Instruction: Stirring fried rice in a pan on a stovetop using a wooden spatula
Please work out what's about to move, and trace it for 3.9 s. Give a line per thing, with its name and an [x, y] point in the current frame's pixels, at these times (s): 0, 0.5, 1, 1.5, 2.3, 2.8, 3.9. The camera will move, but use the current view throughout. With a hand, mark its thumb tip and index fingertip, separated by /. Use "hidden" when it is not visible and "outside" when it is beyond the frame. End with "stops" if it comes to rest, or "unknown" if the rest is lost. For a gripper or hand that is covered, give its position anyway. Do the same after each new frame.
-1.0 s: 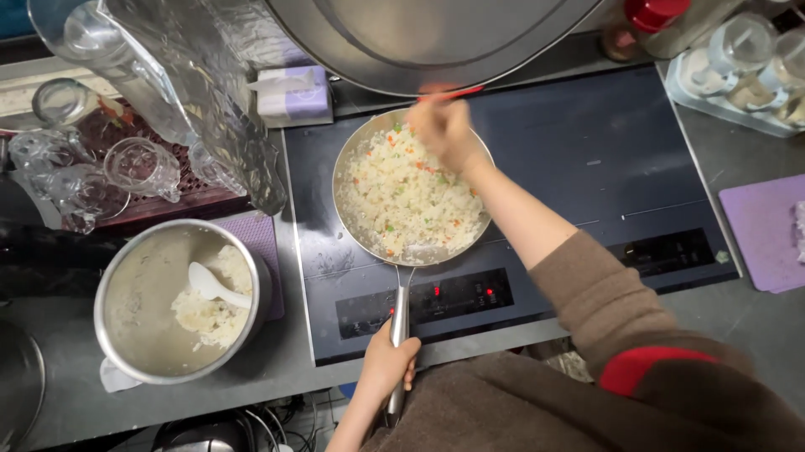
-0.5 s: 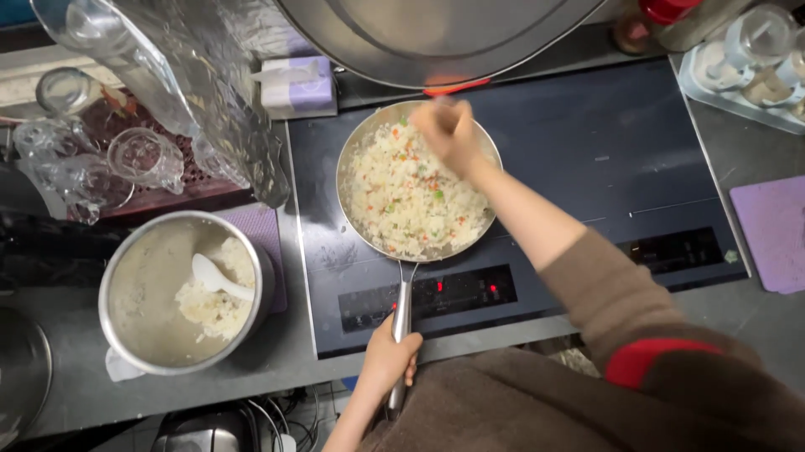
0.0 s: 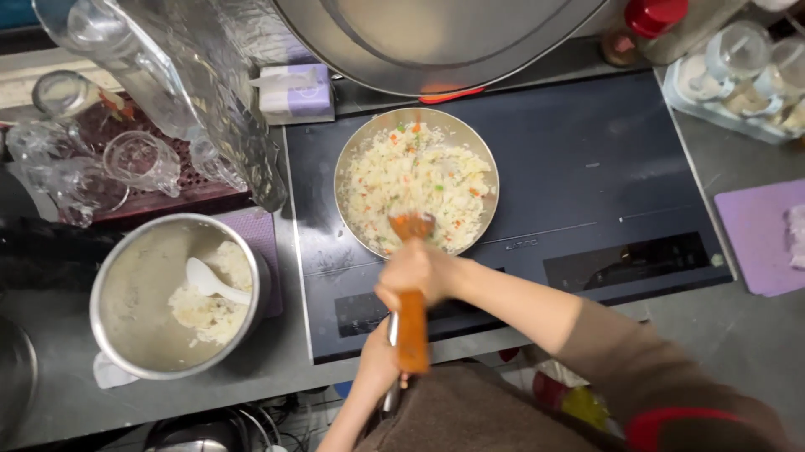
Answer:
wooden spatula: [411, 296] [401, 216] [386, 242] [407, 250] [533, 59] [449, 54] [417, 281]
right hand: [387, 275]/[407, 285] [380, 210]/[396, 230] [371, 243]/[385, 255] [385, 243]/[408, 257] [506, 41]/[514, 75] [423, 45]/[446, 73] [383, 278]/[408, 284]

